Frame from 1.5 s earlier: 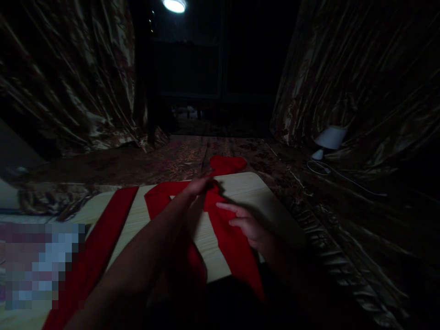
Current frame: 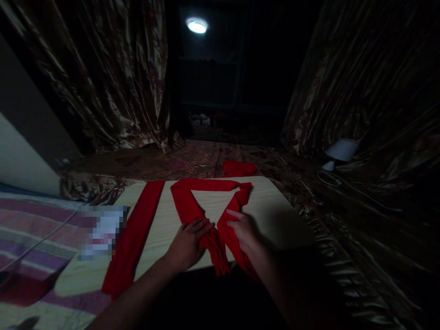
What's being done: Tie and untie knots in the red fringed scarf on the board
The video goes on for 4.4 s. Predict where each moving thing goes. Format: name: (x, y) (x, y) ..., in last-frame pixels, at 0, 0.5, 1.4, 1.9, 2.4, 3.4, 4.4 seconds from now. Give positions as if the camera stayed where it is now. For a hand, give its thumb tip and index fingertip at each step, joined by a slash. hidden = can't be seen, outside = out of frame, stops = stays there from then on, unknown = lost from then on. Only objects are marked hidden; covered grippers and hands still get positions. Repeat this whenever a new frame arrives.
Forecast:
red fringed scarf: (230, 209) (225, 211) (215, 215) (213, 212) (207, 210) (212, 214) (214, 211)

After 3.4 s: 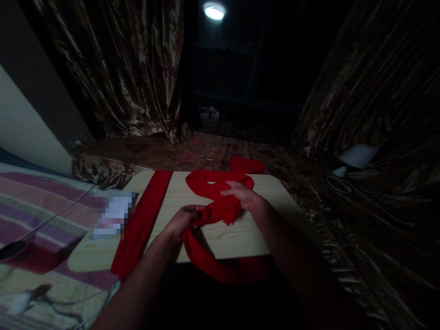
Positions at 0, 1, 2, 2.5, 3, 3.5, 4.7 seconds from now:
left hand: (203, 218)/(207, 210) (206, 206)/(204, 208) (221, 206)/(219, 193) (217, 204)/(214, 191) (214, 201)/(213, 190) (214, 203)/(210, 190) (210, 198)/(203, 188)
right hand: (219, 199)/(217, 193) (238, 217)/(233, 209) (249, 187)/(244, 181) (248, 189)/(250, 188) (218, 204)/(221, 202) (226, 216)/(219, 206) unknown

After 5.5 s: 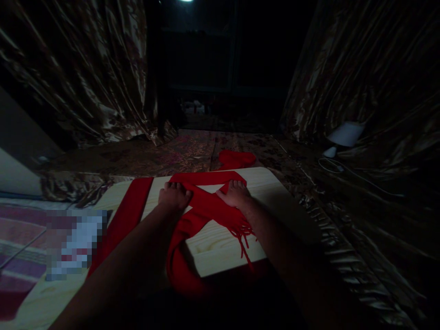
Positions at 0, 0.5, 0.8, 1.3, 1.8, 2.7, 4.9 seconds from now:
left hand: (190, 189)/(181, 188) (194, 188)/(184, 186) (193, 190)/(183, 189) (200, 200)/(204, 193) (197, 204)/(205, 204) (193, 210)/(199, 201) unknown
right hand: (217, 191)/(232, 181) (223, 186)/(233, 179) (226, 185)/(232, 181) (220, 197)/(219, 198) (183, 295)/(169, 275) (217, 209)/(222, 202) (224, 214)/(226, 205)

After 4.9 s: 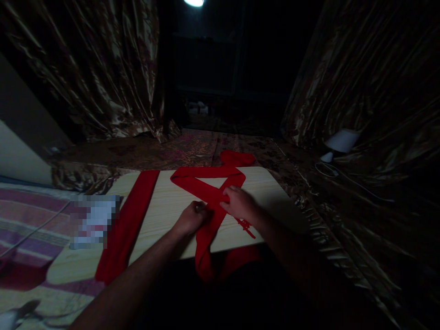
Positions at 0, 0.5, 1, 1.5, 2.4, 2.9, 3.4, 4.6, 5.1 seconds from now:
red fringed scarf: (216, 199) (210, 199) (208, 198) (210, 201) (205, 209) (203, 210) (207, 210) (216, 195) (225, 196)
right hand: (223, 205)/(226, 198) (218, 202)/(215, 202) (217, 211)/(209, 207) (222, 212)/(220, 213) (212, 213)/(207, 208) (212, 213)/(205, 208) (214, 217)/(210, 211) (207, 234)/(193, 230) unknown

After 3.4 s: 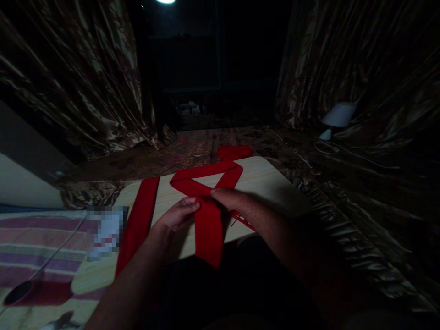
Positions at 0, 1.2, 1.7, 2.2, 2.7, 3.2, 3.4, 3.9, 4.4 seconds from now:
red fringed scarf: (208, 206) (215, 191) (224, 190) (225, 189) (227, 189) (224, 193) (224, 194) (226, 194) (220, 196)
left hand: (201, 205)/(203, 205) (207, 186)/(212, 196) (208, 185)/(217, 194) (211, 190)/(215, 193) (211, 192)/(215, 193) (202, 189)/(204, 191) (211, 196)/(211, 189) (214, 199)/(215, 200) (211, 195)/(209, 199)
right hand: (217, 212)/(213, 207) (211, 229)/(197, 227) unknown

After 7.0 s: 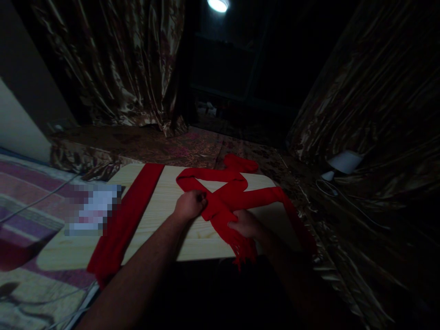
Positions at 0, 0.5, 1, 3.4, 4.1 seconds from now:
red fringed scarf: (219, 204) (218, 203) (219, 204) (225, 196) (225, 199)
left hand: (205, 200)/(203, 200) (208, 200)/(203, 202) (209, 202)/(203, 203) (213, 197)/(221, 191) (212, 199)/(214, 207)
right hand: (227, 224)/(229, 225) (228, 197)/(228, 194) (229, 200)/(235, 201) unknown

